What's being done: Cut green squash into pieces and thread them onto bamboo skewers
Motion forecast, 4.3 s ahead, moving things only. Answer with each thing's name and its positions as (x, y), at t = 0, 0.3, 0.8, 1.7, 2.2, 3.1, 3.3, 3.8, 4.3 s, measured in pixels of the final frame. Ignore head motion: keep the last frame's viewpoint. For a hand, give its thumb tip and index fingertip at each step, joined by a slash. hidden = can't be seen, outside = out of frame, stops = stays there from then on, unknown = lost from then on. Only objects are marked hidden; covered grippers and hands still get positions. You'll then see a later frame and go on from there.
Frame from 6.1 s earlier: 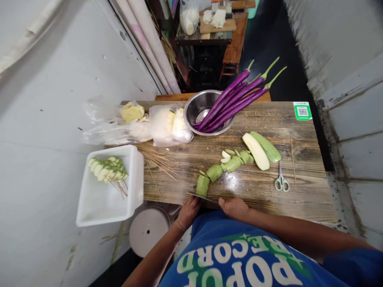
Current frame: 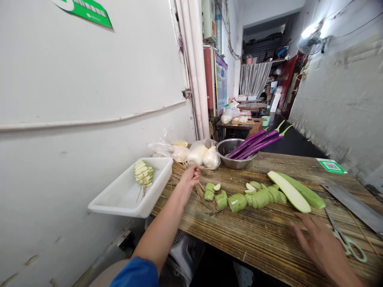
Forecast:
bunch of bamboo skewers: (195, 179) (196, 180) (194, 176) (182, 138) (196, 159) (205, 155) (201, 150) (250, 134) (327, 214)
left hand: (200, 166)/(196, 168) (200, 164)/(196, 165) (214, 176)/(211, 177) (186, 143)/(180, 142) (199, 156)/(195, 156) (198, 179)/(200, 177) (198, 181)/(199, 177) (192, 178)/(195, 177) (211, 198)/(214, 194)
right hand: (293, 224)/(294, 216) (270, 225)/(267, 216) (262, 231)/(258, 226) (247, 224)/(244, 225) (216, 178)/(218, 173) (201, 155)/(201, 162) (198, 151)/(200, 161) (239, 145)/(241, 156) (311, 211)/(311, 221)

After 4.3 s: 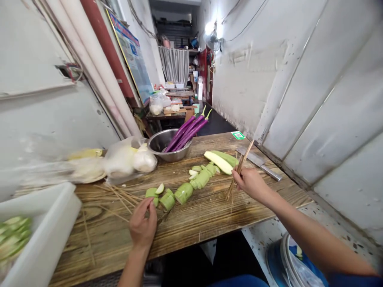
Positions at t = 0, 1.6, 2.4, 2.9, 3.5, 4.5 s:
bunch of bamboo skewers: (239, 170) (256, 179) stops
single bamboo skewer: hidden (253, 159) (196, 212) (191, 218) (197, 239) (205, 244)
left hand: (153, 205)/(155, 199) (169, 209)/(164, 193) (168, 209)/(162, 192) (167, 210)/(161, 195) (161, 206)/(160, 208) (164, 197)/(166, 194)
right hand: (232, 172)/(234, 179) (252, 166)/(255, 168) (196, 213)/(191, 210) (185, 217)/(181, 218) (185, 222)/(178, 220) (195, 235)/(187, 231)

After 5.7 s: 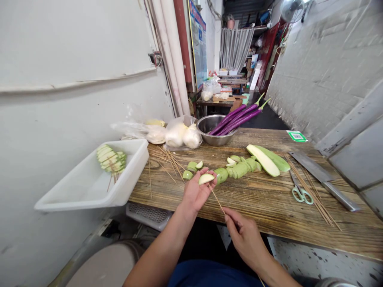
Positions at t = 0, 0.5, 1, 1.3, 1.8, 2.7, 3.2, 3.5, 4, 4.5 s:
single bamboo skewer: (234, 230) (234, 231) (234, 231) (236, 237) (234, 237) (235, 237) (234, 238) (234, 239) (232, 240) (236, 240)
half-moon squash slice: (206, 179) (207, 180) (208, 181) (211, 183) (211, 182) (213, 184) (213, 185) stops
left hand: (203, 171)/(207, 169) (205, 172)/(209, 171) (207, 174)/(210, 172) (209, 176)/(213, 174) (210, 175)/(213, 173) (211, 176)/(215, 175) (212, 179)/(216, 178) stops
right hand: (226, 217)/(218, 209) (226, 217)/(218, 208) (226, 217)/(217, 210) (223, 210)/(214, 204) (218, 202)/(208, 199) (218, 199)/(211, 204) (219, 200)/(214, 209) (219, 201)/(215, 210) (218, 202)/(216, 211) (219, 198)/(219, 208)

